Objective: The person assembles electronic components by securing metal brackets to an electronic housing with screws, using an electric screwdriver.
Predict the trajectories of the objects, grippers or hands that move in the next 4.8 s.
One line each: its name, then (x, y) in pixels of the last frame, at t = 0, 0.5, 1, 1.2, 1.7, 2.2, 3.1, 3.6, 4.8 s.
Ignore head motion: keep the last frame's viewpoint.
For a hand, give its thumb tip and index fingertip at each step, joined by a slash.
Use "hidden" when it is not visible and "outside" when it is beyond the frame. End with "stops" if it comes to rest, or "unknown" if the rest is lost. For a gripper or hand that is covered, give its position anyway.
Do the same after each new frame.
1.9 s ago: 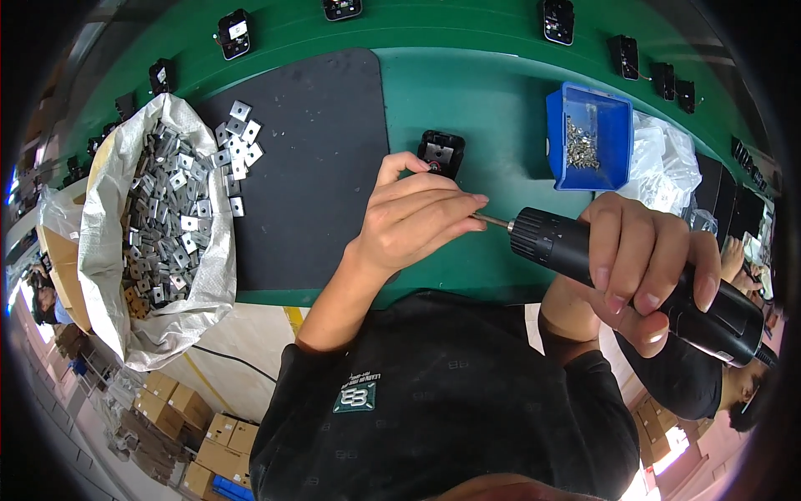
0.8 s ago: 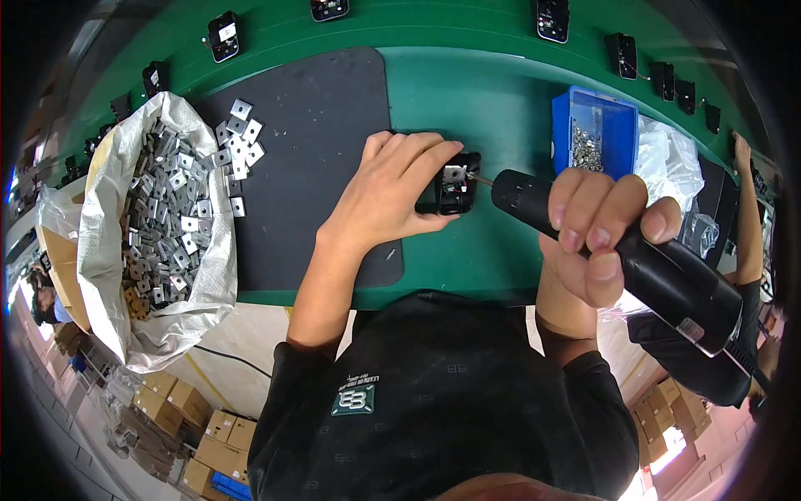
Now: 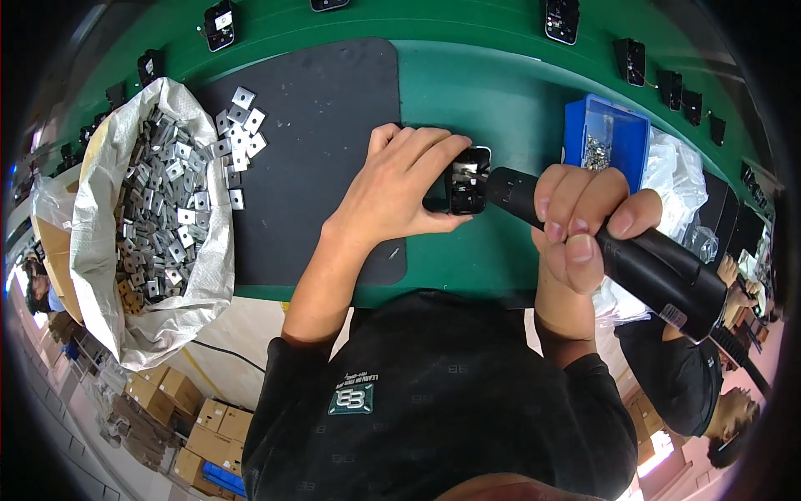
black electronic housing: (468, 180) (464, 182) (459, 3) outside stops
black electronic housing: (561, 19) (561, 19) (561, 19) (561, 19) (556, 42) (468, 158) stops
square metal bracket: (466, 170) (461, 173) outside outside stops
square metal bracket: hidden hidden hidden hidden hidden hidden (330, 179) (464, 172) hidden
small silver screw: hidden hidden hidden hidden hidden hidden hidden (582, 169) (521, 205)
left hand: (459, 212)/(467, 143) (455, 216)/(459, 145) (450, 33)/outside (465, 25)/outside (519, 78)/(540, 4) (423, 201)/(380, 120) (336, 180)/(325, 172) (451, 180)/(455, 171) (502, 211)/(510, 192)
right hand: (566, 241)/(625, 222) (607, 289)/(664, 260) (672, 161)/(709, 165) (667, 150)/(705, 153) (693, 216)/(732, 215) (712, 267)/(738, 261) (695, 305)/(733, 288) (688, 314)/(733, 297) (654, 391)/(718, 362)

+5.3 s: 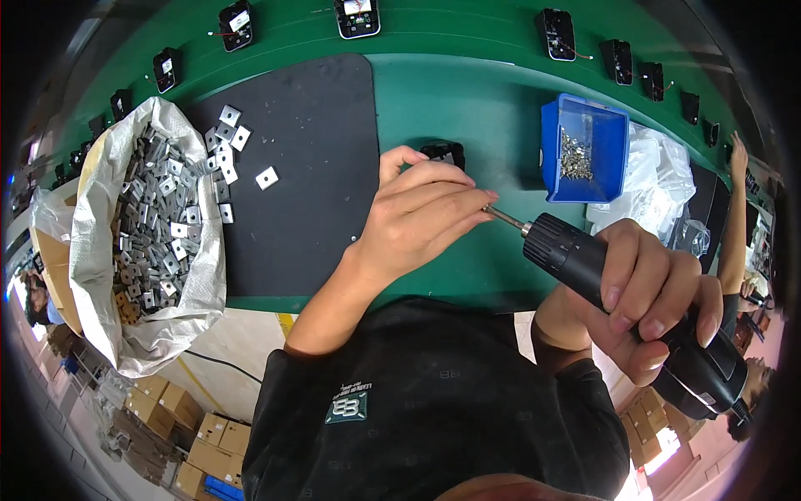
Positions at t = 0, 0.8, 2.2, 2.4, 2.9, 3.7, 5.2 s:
black electronic housing: (443, 158) (443, 158) (444, 163) (461, 59) (358, 12) stops
square metal bracket: hidden (440, 163) (442, 157) (455, 47) (433, 28) outside outside
square metal bracket: (267, 178) (267, 178) (267, 178) (267, 178) (267, 178) (267, 178) (441, 153)
small silver screw: (486, 207) (456, 184) hidden hidden hidden hidden hidden
left hand: (481, 215)/(484, 200) (436, 222)/(430, 132) (437, 200)/(449, 129) (445, 94)/(452, 20) (531, 51)/outside (373, 194)/(363, 139) (434, 163)/(435, 122)
right hand: (639, 379)/(699, 344) (613, 310)/(675, 269) (564, 279)/(643, 268) (686, 219)/(726, 218) (643, 154)/(684, 155) (691, 235)/(721, 236) (660, 323)/(720, 287)

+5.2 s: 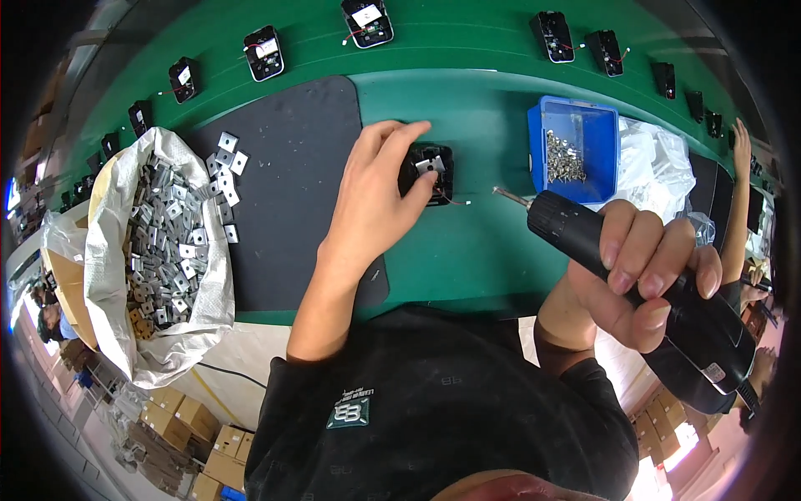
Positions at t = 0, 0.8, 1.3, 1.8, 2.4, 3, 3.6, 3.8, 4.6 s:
black electronic housing: (432, 174) (432, 174) (432, 174) (437, 183) (434, 183) (430, 134) (385, 42) (371, 17) (371, 17)
black electronic housing: (553, 36) (553, 36) (553, 36) (553, 36) (553, 36) (553, 36) (553, 36) (505, 26) (417, 188)
square metal bracket: (429, 165) (427, 167) (427, 167) (439, 169) (441, 168) (428, 123) (395, 27) (385, 3) (385, 3)
small silver screw: (496, 189) (460, 214) (436, 188) (421, 173) hidden hidden hidden hidden hidden
left hand: (424, 176)/(422, 136) (466, 218)/(468, 203) (432, 220)/(433, 140) (443, 215)/(450, 149) (445, 216)/(450, 149) (429, 167)/(433, 93) (507, 48)/outside (486, 56)/(485, 1) (292, 254)/(249, 226)
right hand: (648, 329)/(714, 288) (623, 371)/(691, 330) (596, 292)/(659, 242) (537, 229)/(604, 188) (514, 225)/(580, 201) (650, 318)/(716, 288) (636, 144)/(679, 143) (672, 202)/(716, 198) (692, 235)/(720, 224)

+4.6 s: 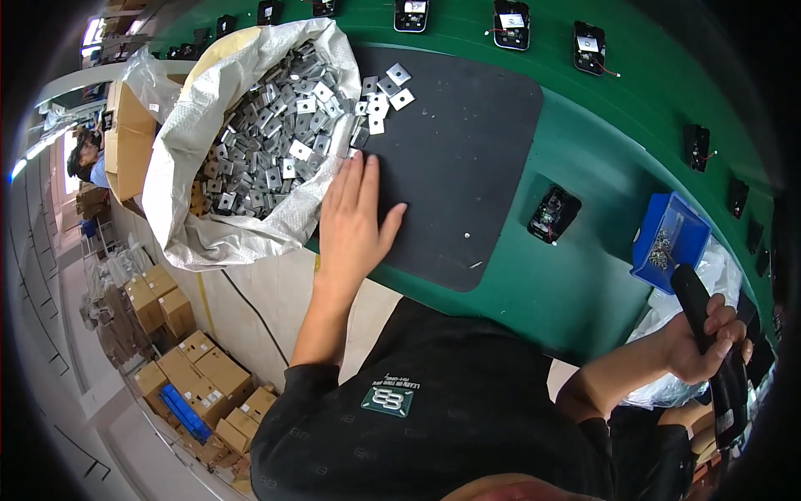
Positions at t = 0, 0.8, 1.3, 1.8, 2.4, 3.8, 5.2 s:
square metal bracket: (354, 154) (422, 206) (493, 217) (559, 196) (564, 201) (565, 207) (569, 206)
small silver screw: hidden hidden (655, 248) (644, 255) (609, 260) (584, 206) hidden
left hand: (401, 208)/(377, 160) (426, 214)/(420, 193) (481, 226)/(478, 212) (547, 202)/(557, 182) (566, 264)/(591, 237) (549, 242)/(579, 190) (551, 245)/(581, 192)
right hand: (724, 348)/(745, 348) (709, 359)/(741, 360) (703, 372)/(739, 370) (686, 397)/(726, 387) (658, 429)/(708, 413) (644, 292)/(693, 285) (642, 297)/(690, 272)

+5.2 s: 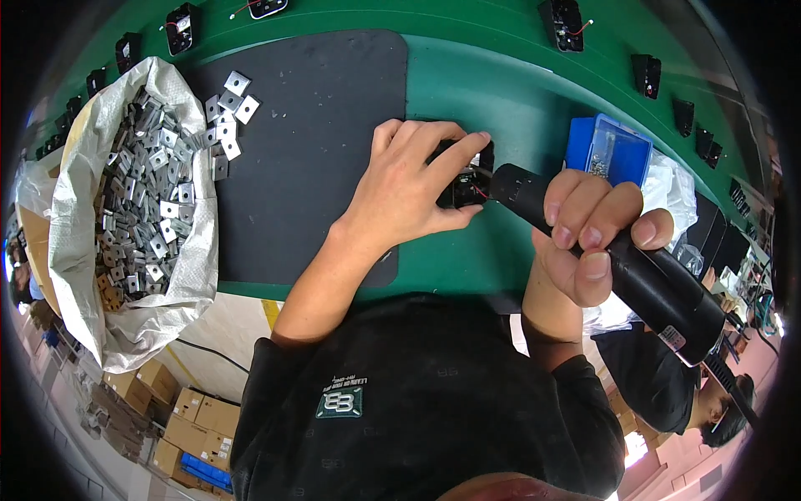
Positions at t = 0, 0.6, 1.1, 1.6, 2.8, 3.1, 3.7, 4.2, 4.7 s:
black electronic housing: (467, 174) (466, 174) (495, 120) hidden outside stops
square metal bracket: (472, 162) (478, 131) (482, 103) hidden outside outside hidden hidden hidden
square metal bracket: hidden hidden hidden hidden (271, 128) (312, 162) (456, 179) (468, 158) (476, 160)
small silver screw: hidden hidden hidden hidden hidden hidden (563, 184) (547, 197) (527, 224)
left hand: (464, 207)/(482, 141) (466, 205)/(484, 144) (467, 150)/(492, 81) (499, 20)/outside (314, 178)/(298, 130) (311, 166)/(303, 134) (444, 185)/(443, 170) (455, 160)/(463, 129) (503, 227)/(512, 189)
right hand: (586, 271)/(648, 232) (556, 246)/(615, 240) (688, 337)/(732, 327) (675, 184)/(709, 187) (690, 277)/(722, 273) (684, 287)/(721, 282) (672, 304)/(718, 284) (644, 328)/(705, 301) (644, 398)/(706, 375)

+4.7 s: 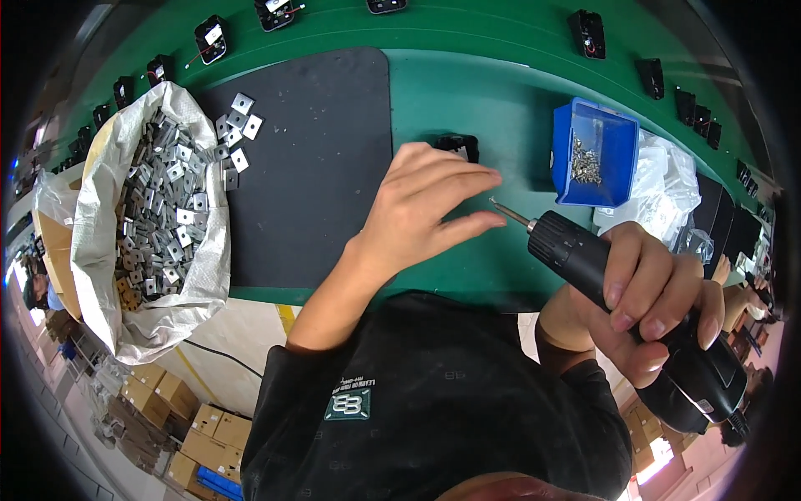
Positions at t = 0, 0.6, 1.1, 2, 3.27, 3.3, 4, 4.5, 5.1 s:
black electronic housing: (456, 153) (456, 153) (456, 153) (458, 167) outside outside outside stops
black electronic housing: (588, 34) (588, 34) (588, 34) (588, 34) (588, 34) (588, 34) (539, 49) (465, 159) (465, 159)
square metal bracket: (458, 153) (458, 153) (458, 153) (456, 157) outside outside outside stops
square metal bracket: (239, 160) (239, 160) (239, 160) (239, 160) (239, 160) (239, 160) (239, 160) (239, 160) (317, 164)
small silver screw: (494, 203) (480, 227) (472, 223) hidden hidden hidden hidden hidden hidden
left hand: (490, 220)/(493, 180) (478, 231)/(488, 217) (478, 242)/(484, 202) (447, 193)/(466, 135) (445, 32)/outside (442, 21)/outside (519, 71)/(549, 19) (438, 197)/(448, 122) (332, 189)/(323, 178)
right hand: (642, 376)/(712, 344) (643, 396)/(701, 357) (646, 377)/(707, 329) (569, 216)/(637, 178) (671, 180)/(709, 182) (664, 166)/(702, 169) (676, 187)/(711, 188) (690, 234)/(721, 230) (686, 230)/(720, 221)

